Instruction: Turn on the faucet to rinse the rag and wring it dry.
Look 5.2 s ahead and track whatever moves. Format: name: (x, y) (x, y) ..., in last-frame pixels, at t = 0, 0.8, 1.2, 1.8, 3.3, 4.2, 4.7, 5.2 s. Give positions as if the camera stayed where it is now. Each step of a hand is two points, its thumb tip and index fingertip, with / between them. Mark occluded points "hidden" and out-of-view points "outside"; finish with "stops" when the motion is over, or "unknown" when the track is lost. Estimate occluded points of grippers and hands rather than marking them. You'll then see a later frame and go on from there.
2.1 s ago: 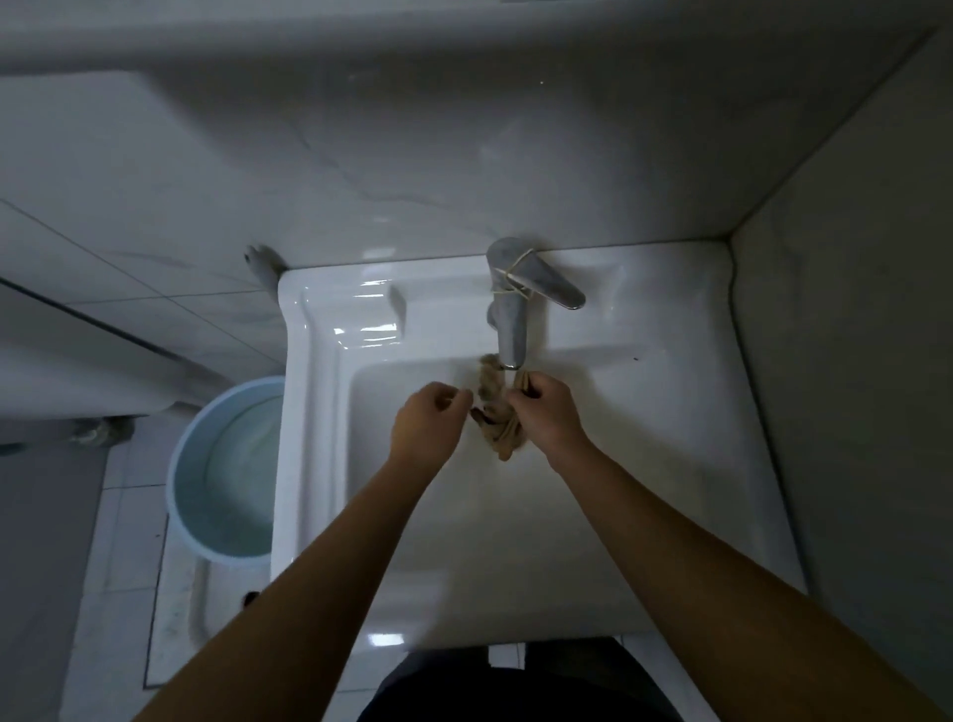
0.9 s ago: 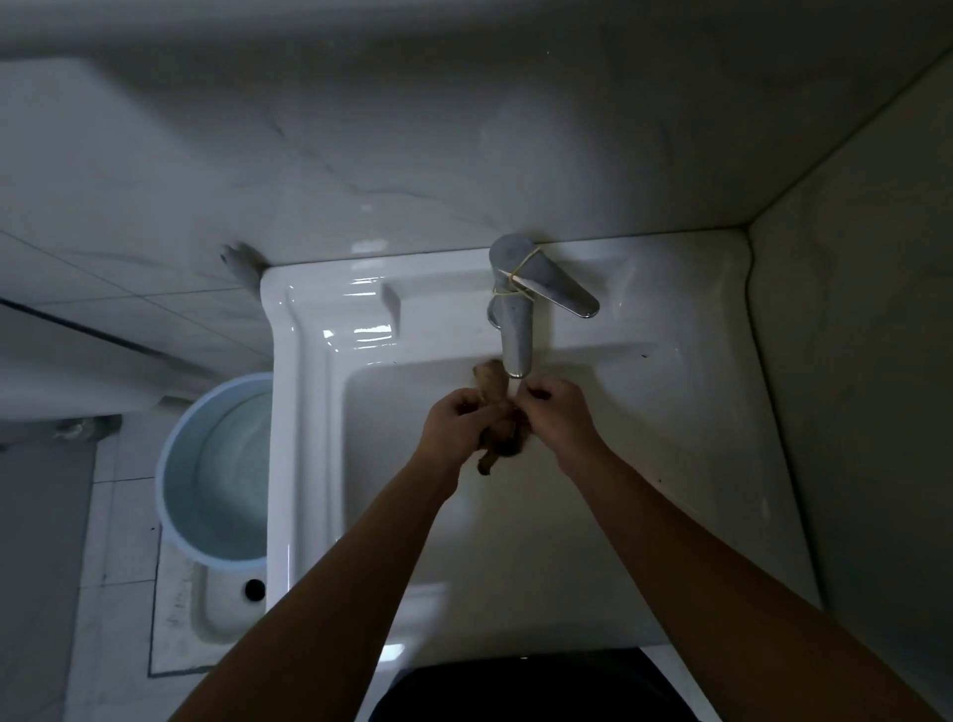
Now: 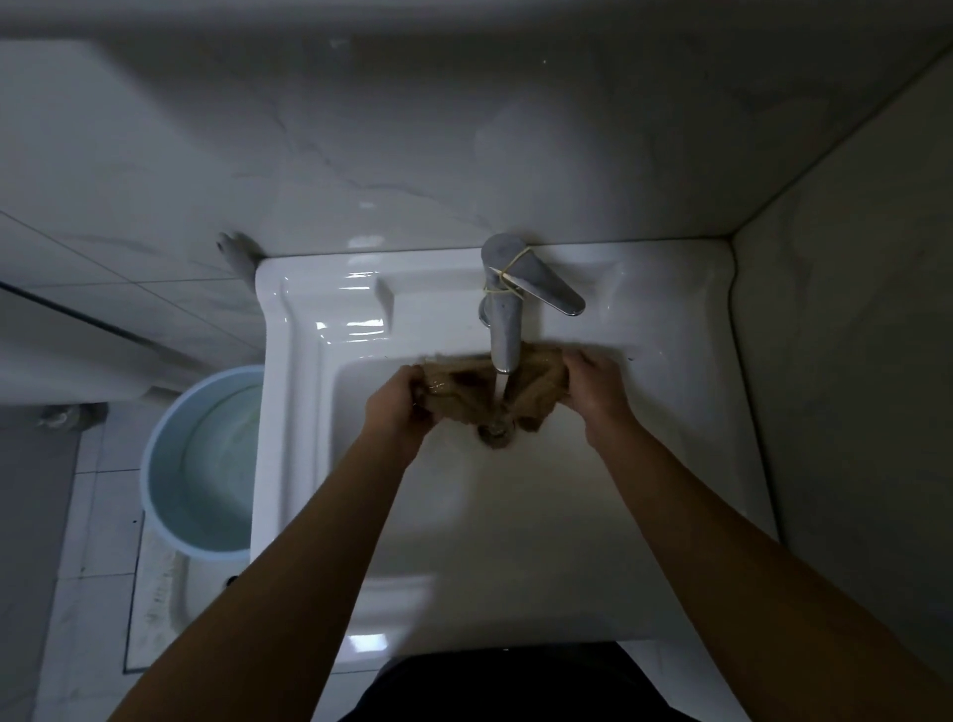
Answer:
brown rag: (488, 389) (482, 399) (495, 409) (502, 406) (501, 416) (499, 418) (488, 398) (502, 410)
left hand: (427, 378)/(434, 375) (440, 372)/(448, 376) (476, 384)/(492, 390) (452, 384)/(476, 400) (433, 405)/(438, 422) (411, 453)/(420, 464) (487, 408)/(478, 400) (502, 405)/(505, 404)
right hand: (563, 351)/(550, 361) (537, 362)/(528, 374) (521, 379)/(506, 388) (519, 366)/(495, 375) (500, 375)/(484, 387) (481, 370)/(480, 381) (509, 389)/(499, 381) (497, 375)/(498, 390)

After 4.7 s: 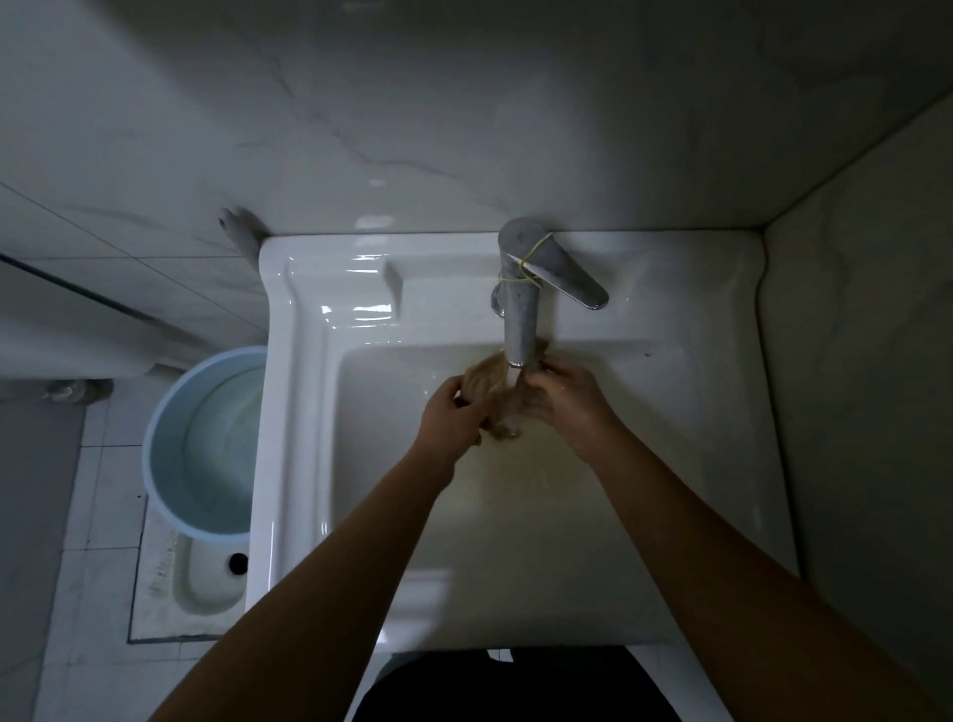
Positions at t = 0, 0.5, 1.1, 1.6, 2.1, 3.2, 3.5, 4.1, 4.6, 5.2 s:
brown rag: (499, 390) (513, 403) (512, 396) (520, 403) (515, 406) (513, 418) (507, 405) (481, 422) (498, 453) (506, 448)
left hand: (497, 400)/(488, 392) (514, 399)/(516, 397) (450, 374)/(468, 375) (493, 385)/(519, 386) (495, 376)/(493, 385) (487, 360)/(511, 386) (499, 360)/(499, 382) (461, 412)/(462, 402) (487, 456)/(472, 438) (496, 451)/(484, 429)
right hand: (520, 381)/(511, 373) (510, 367)/(509, 382) (570, 357)/(560, 353) (555, 364)/(545, 371) (517, 370)/(504, 381) (517, 365)/(502, 383) (512, 380)/(506, 384) (595, 302)/(579, 328) (490, 442)/(479, 440) (513, 505)/(504, 457)

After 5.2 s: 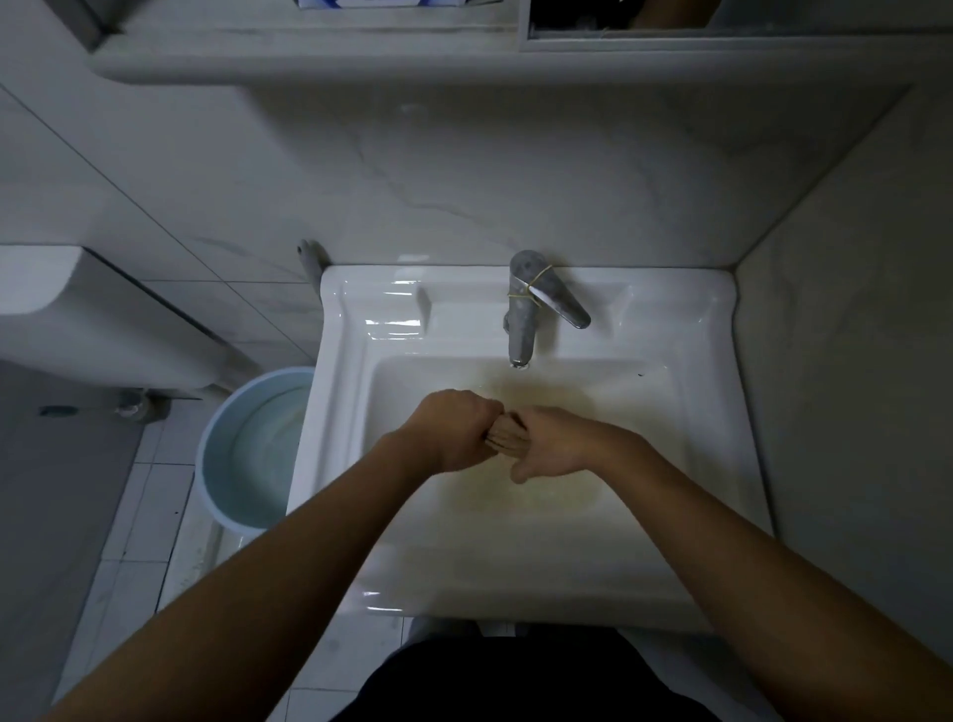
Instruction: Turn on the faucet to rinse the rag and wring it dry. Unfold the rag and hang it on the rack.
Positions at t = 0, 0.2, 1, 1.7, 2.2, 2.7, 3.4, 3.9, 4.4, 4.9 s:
brown rag: (506, 433) (502, 436) (504, 429) (491, 441) (496, 506) (450, 548) outside outside outside outside
left hand: (498, 434)/(489, 418) (481, 446)/(481, 431) (490, 431)/(483, 425) (481, 418)/(481, 430) (477, 491)/(465, 486) (392, 511)/(401, 504) outside outside outside outside
right hand: (509, 479)/(505, 442) (507, 465)/(510, 449) (488, 444)/(508, 450) (492, 436)/(496, 460) (516, 495)/(517, 516) (450, 540)/(457, 528) outside outside outside outside

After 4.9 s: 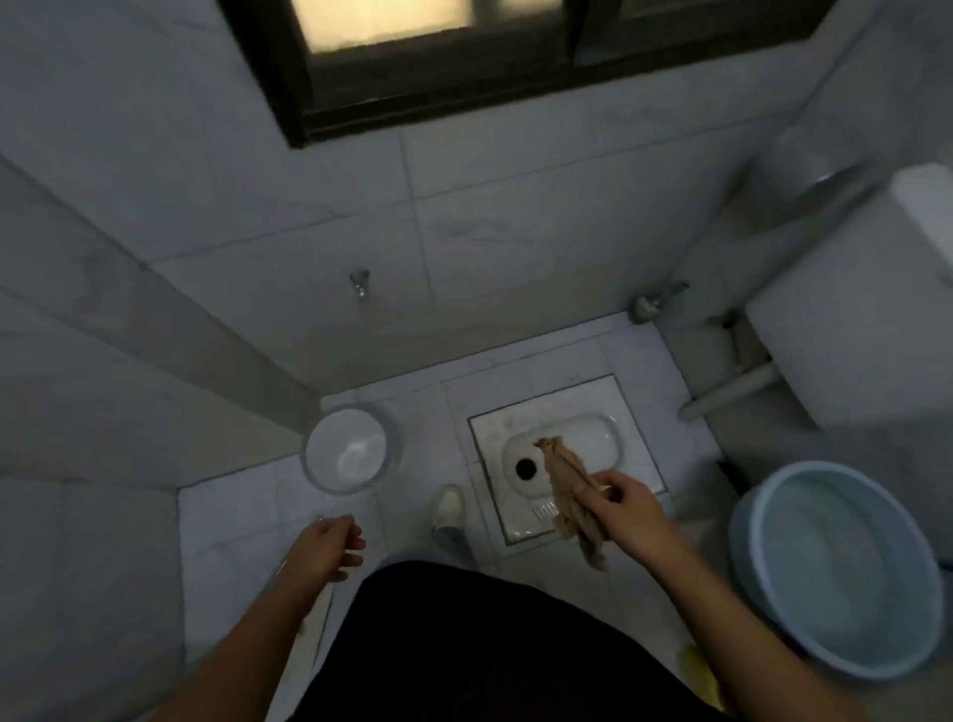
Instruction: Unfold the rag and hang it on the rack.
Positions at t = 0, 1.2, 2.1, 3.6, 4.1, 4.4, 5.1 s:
brown rag: (570, 496) (746, 406) outside outside outside hidden hidden
left hand: (351, 521)/(362, 538) (593, 291)/(589, 305) outside outside unknown
right hand: (574, 486)/(581, 495) (763, 400)/(754, 415) outside outside unknown

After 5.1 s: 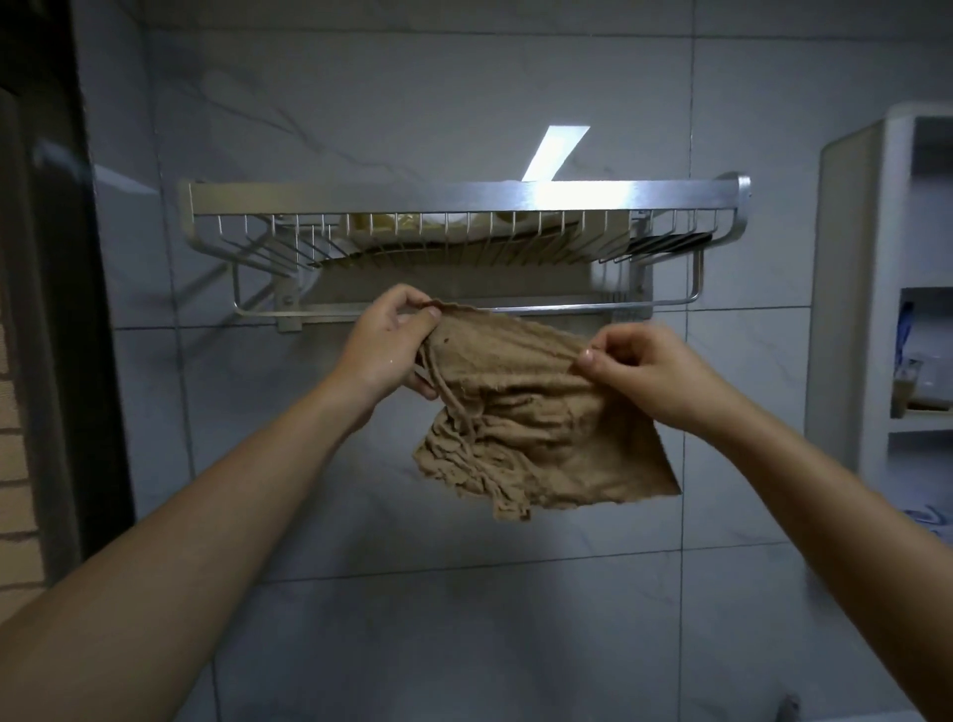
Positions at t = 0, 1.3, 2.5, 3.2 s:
brown rag: (529, 412) (556, 404) (560, 355) (579, 357)
left hand: (437, 311)/(439, 320) (453, 293)/(459, 296) (480, 318)/(478, 304) (518, 315)/(515, 303)
right hand: (577, 352)/(579, 371) (668, 352)/(684, 361) (655, 313)/(644, 302) (652, 323)/(636, 294)

